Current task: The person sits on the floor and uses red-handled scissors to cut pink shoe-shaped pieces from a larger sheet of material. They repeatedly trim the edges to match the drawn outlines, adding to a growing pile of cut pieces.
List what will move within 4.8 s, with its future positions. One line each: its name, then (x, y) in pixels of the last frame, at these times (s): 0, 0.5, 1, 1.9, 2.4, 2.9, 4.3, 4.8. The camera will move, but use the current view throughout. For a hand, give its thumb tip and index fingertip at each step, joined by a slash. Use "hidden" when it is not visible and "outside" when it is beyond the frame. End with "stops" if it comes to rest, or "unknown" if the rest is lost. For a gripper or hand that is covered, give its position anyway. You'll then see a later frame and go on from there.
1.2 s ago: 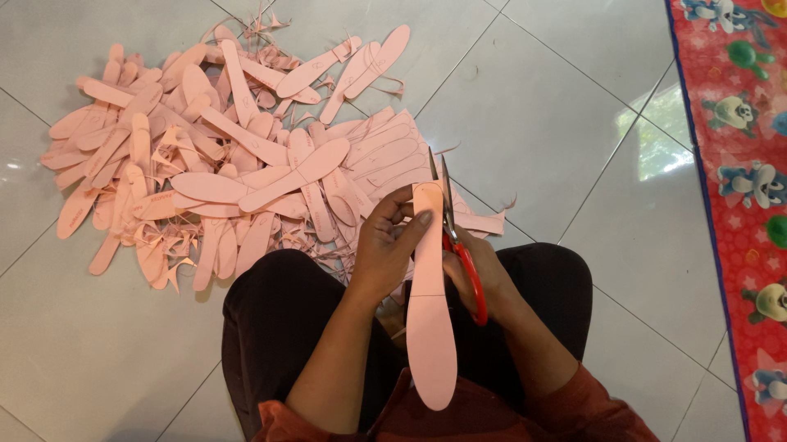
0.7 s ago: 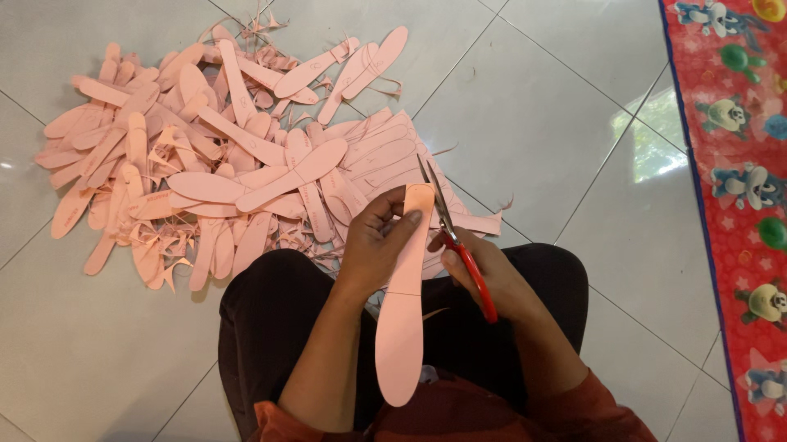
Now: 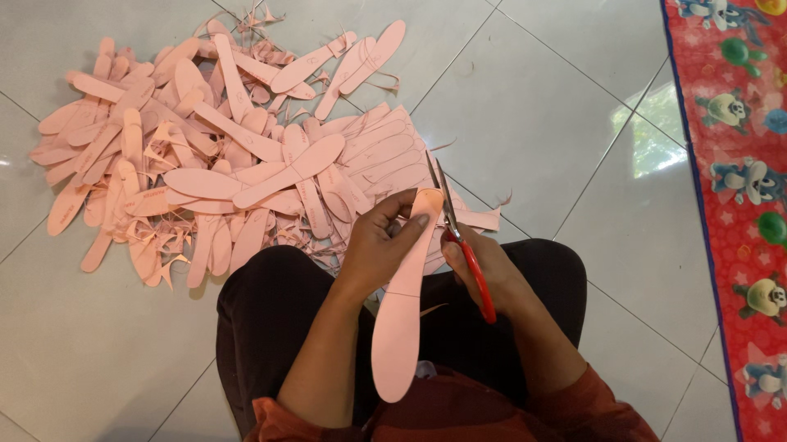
red-handled scissors: (455, 235) (457, 238) (447, 236) (447, 239) (448, 240) (448, 240) (444, 246) (446, 198)
pink shoe-shaped piece with rounded toe: (403, 295) (376, 291) (342, 242) (322, 209) (327, 210) (327, 182) (348, 132) (346, 123)
pink rough-cut piece with curled sliver: (469, 219) (469, 219) (469, 219) (469, 219) (469, 219) (469, 219) (469, 219) (447, 219)
left hand: (425, 220)/(426, 198) (406, 212)/(418, 203) (409, 207)/(410, 191) (402, 194)/(399, 177) (424, 206)/(412, 183) (421, 204)/(403, 179) (414, 203)/(391, 171) (389, 188)/(375, 160)
right hand: (444, 241)/(447, 253) (452, 247)/(463, 278) (436, 243)/(422, 249) (443, 244)/(444, 275) (443, 250)/(420, 240) (443, 251)/(441, 271) (439, 256)/(445, 278) (425, 204)/(451, 216)

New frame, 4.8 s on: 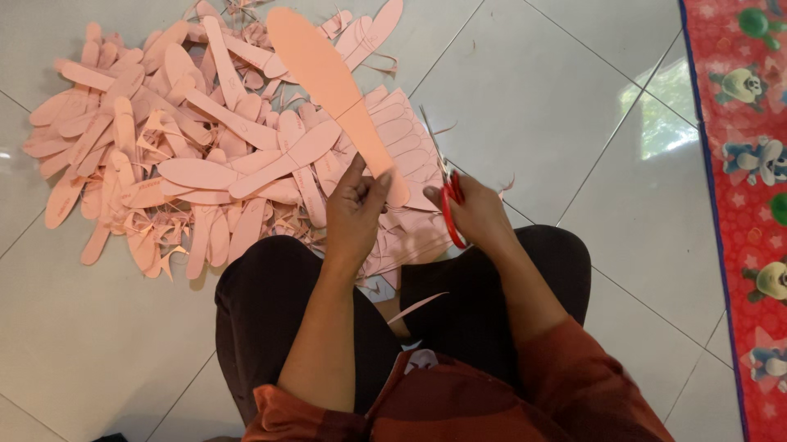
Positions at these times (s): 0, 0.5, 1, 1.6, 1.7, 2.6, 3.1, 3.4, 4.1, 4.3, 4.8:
red-handled scissors: (448, 184) (419, 177) (474, 152) (440, 169) (434, 178) (432, 221) (445, 228) (443, 228) (453, 220) (452, 223) (460, 223)
pink shoe-shaped piece with rounded toe: (342, 108) (345, 111) (329, 149) stops
pink rough-cut piece with curled sliver: (447, 206) (430, 207) (425, 181) (391, 220) (391, 219) (405, 228) (416, 238) (413, 236) (420, 251) (418, 251) (413, 259)
left hand: (388, 175)/(373, 146) (382, 177)/(367, 149) (413, 201)/(392, 174) (379, 177)/(379, 165) (379, 176)/(380, 162) (396, 180)/(383, 146) (411, 184)/(399, 151) (408, 186)/(396, 151) (423, 202)/(415, 166) (422, 205)/(415, 170) (428, 214)/(426, 176)
right hand: (426, 191)/(452, 202) (404, 184)/(422, 167) (434, 165)/(448, 166) (424, 185)/(415, 187) (421, 192)/(412, 193) (430, 239)/(426, 245) (437, 240)/(439, 257) (439, 236)/(441, 260) (448, 233)/(436, 243) (451, 235)/(445, 257) (459, 233)/(437, 231)

